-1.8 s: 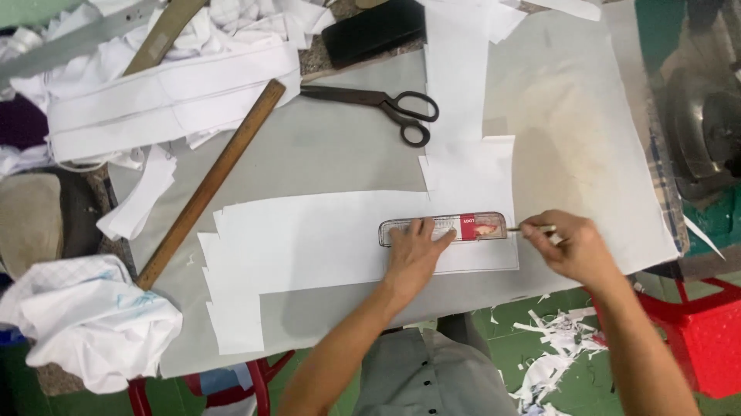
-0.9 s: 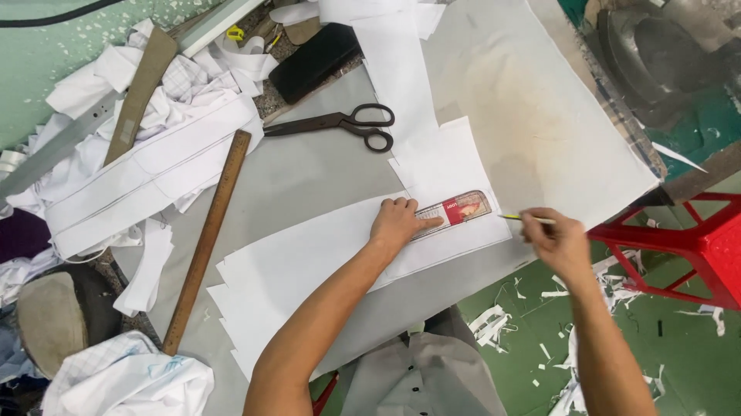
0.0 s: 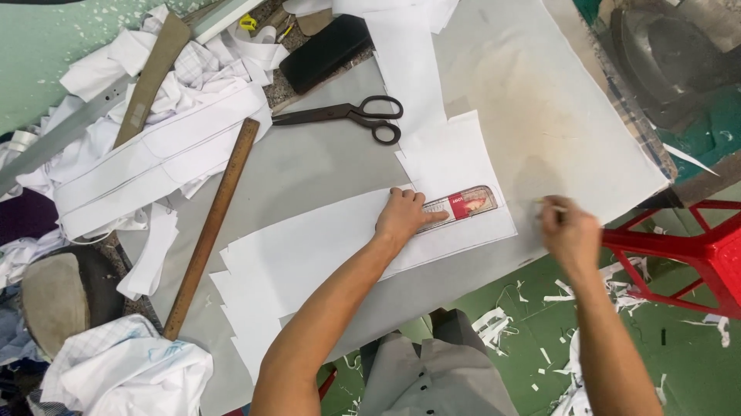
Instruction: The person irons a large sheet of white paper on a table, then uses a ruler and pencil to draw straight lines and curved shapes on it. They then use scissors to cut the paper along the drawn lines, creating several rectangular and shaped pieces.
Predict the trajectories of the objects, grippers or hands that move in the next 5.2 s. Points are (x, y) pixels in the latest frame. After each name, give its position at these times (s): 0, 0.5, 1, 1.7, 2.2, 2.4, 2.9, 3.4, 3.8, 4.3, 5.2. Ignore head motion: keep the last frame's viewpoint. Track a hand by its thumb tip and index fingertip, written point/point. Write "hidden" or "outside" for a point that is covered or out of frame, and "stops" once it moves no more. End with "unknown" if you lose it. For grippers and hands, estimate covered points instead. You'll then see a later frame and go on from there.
yellow pencil: (553, 207) (479, 223) (466, 220) (450, 216) (448, 217) (448, 216) (448, 218) (326, 268) (358, 263) (424, 275) (383, 294)
small red and white template: (446, 209) (365, 247) (343, 265) (354, 281) (356, 281) (355, 281) (358, 279) (350, 282) (350, 284) (358, 282) (359, 277)
left hand: (408, 224)/(446, 212) (392, 283)/(377, 251) (397, 291)/(371, 260) (408, 306)/(386, 277) (407, 305)/(387, 277) (407, 306)/(386, 276) (409, 303)/(389, 274) (402, 302)/(386, 280) (401, 303)/(386, 278) (372, 296)/(390, 277) (356, 282)/(394, 271)
right hand: (535, 210)/(531, 203) (463, 240)/(473, 216) (467, 230)/(455, 216) (451, 229)/(441, 218) (447, 228)/(439, 220) (447, 229)/(438, 220) (441, 229)/(434, 220) (319, 276)/(319, 273) (353, 272)/(354, 268) (420, 286)/(424, 284) (372, 297)/(373, 290)

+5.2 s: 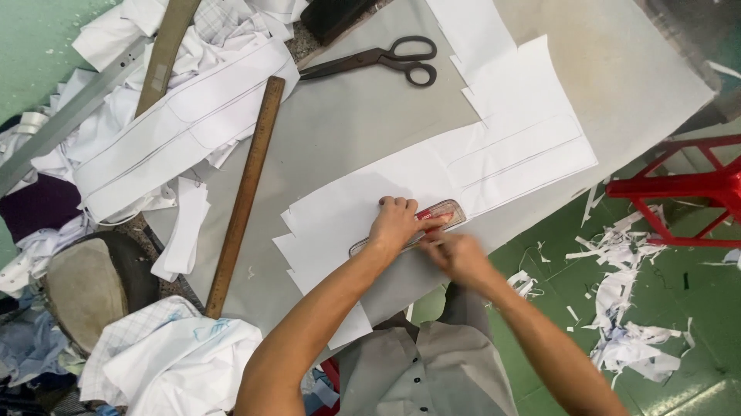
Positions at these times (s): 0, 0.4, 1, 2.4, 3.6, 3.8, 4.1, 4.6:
yellow pencil: (438, 242) (506, 184) (490, 214) (473, 204) (448, 162) stops
left hand: (405, 236)/(444, 219) (438, 237)/(441, 225) (450, 243)/(453, 217) (470, 239)/(457, 213) (434, 252)/(408, 231) (434, 252)/(407, 231) (433, 253)/(407, 230) (433, 253)/(399, 236)
right hand: (427, 246)/(427, 239) (503, 186)/(501, 183) (492, 215)/(485, 215) (475, 214)/(475, 211) (442, 205)/(439, 174) stops

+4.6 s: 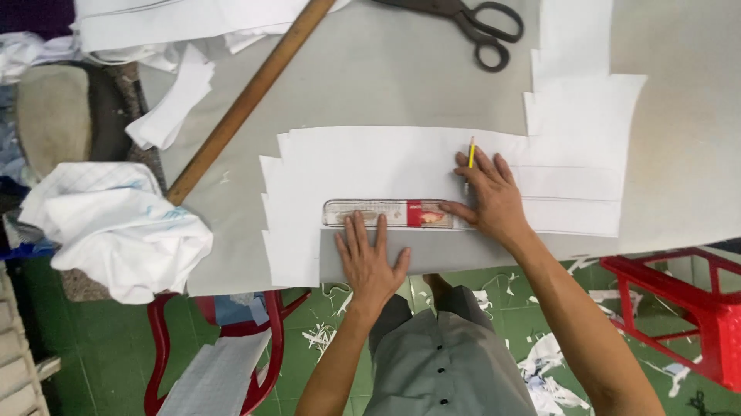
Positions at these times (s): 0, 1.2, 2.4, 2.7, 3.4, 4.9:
yellow pencil: (470, 163) (314, 207) (350, 239) (408, 231) (506, 209) (386, 160)
small red and white template: (388, 214) (382, 220) (395, 213) (395, 213) (392, 196) (387, 182)
left hand: (408, 248)/(383, 216) (396, 249)/(380, 220) (364, 211)/(392, 217) (359, 213)/(391, 215) (445, 241)/(427, 203) (445, 225)/(436, 191)
right hand: (440, 206)/(457, 172) (303, 212)/(315, 209) (339, 239)/(338, 234) (402, 237)/(403, 232) (516, 202)/(503, 205) (382, 167)/(381, 163)

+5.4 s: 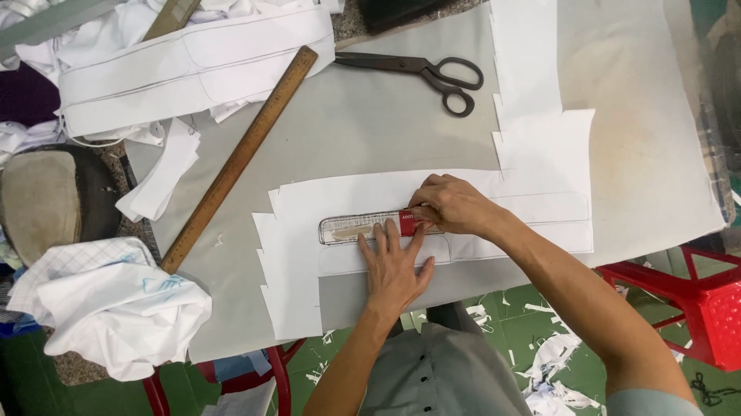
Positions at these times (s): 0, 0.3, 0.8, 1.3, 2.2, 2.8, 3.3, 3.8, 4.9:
yellow pencil: (419, 208) (444, 213) (464, 247) (345, 259) (436, 171) (438, 171) (440, 169) (421, 175) (382, 188)
left hand: (431, 260)/(422, 229) (418, 256)/(422, 230) (379, 230)/(422, 225) (378, 220)/(424, 226) (402, 247)/(407, 228) (390, 253)/(371, 227) stops
right hand: (415, 213)/(416, 209) (441, 217)/(442, 214) (461, 251)/(459, 248) (334, 258)/(334, 253) (424, 213)/(427, 178) (424, 213)/(429, 177) (424, 214)/(430, 173) (412, 210)/(410, 181) (376, 197)/(367, 189)

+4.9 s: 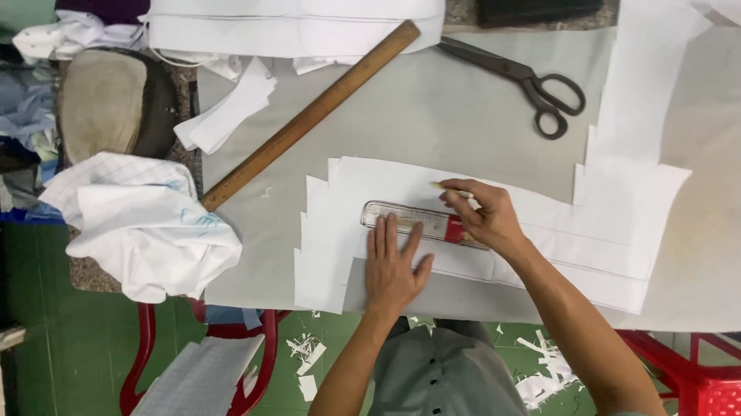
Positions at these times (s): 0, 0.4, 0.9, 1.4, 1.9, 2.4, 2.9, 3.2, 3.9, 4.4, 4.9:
yellow pencil: (454, 191) (364, 203) (365, 200) (459, 251) (380, 243) (598, 300) (537, 222) (536, 236) (553, 257) (554, 240) (560, 252)
small red and white template: (425, 224) (424, 228) (426, 230) (428, 226) (431, 225) (428, 223) (453, 93) (455, 87) stops
straight wooden ruler: (309, 116) (309, 116) (309, 116) (309, 116) (309, 116) (309, 116) (309, 116) (315, 136) (425, 244) (433, 221) (432, 221)
left hand: (434, 254)/(420, 224) (428, 252)/(417, 223) (433, 255)/(418, 225) (396, 228)/(418, 226) (391, 218)/(419, 229) (394, 236)/(415, 216) (365, 128)/(349, 103) (295, 167)/(275, 154) (400, 241)/(400, 223) (408, 220)/(358, 202) (415, 218)/(356, 202)
right hand: (445, 198)/(438, 188) (358, 207)/(361, 205) (359, 207)/(363, 202) (455, 248)/(448, 249) (377, 244)/(379, 236) (579, 297)/(583, 282) (528, 237)/(525, 223) (523, 250)/(523, 234) (521, 271)/(532, 257) (547, 250)/(539, 245) (541, 269)/(545, 255)

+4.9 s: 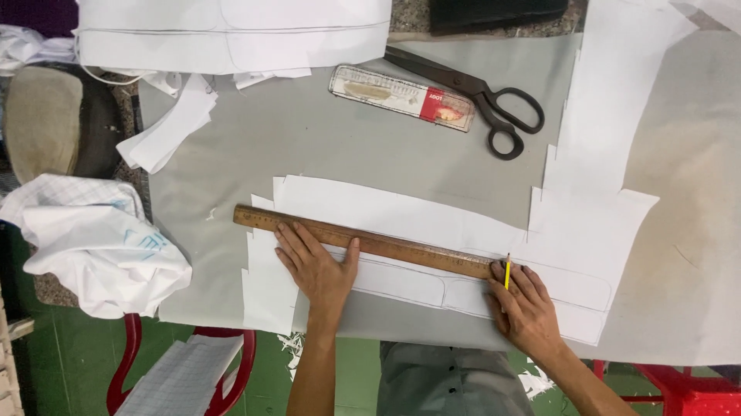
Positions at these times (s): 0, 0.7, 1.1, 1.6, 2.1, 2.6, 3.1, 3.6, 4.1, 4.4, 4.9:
yellow pencil: (507, 277) (508, 275) (508, 275) (489, 267) (387, 229) (476, 258) (558, 309) (665, 323) stops
straight wooden ruler: (370, 243) (371, 242) (370, 241) (367, 240) (358, 240) (362, 245) (381, 246) (547, 279) stops
left hand: (357, 238)/(292, 222) (356, 237)/(290, 223) (361, 239)/(290, 222) (367, 241)/(294, 218) (367, 241)/(292, 219) (364, 242)/(289, 221) (370, 244)/(296, 225) (517, 272)/(444, 252) (515, 270)/(447, 253) stops
right hand: (487, 293)/(491, 281) (489, 290)/(489, 276) (489, 290)/(489, 277) (481, 271)/(475, 260) (376, 235)/(389, 235) (458, 262)/(459, 257) (538, 328)/(540, 313) (622, 355)/(639, 317) stops

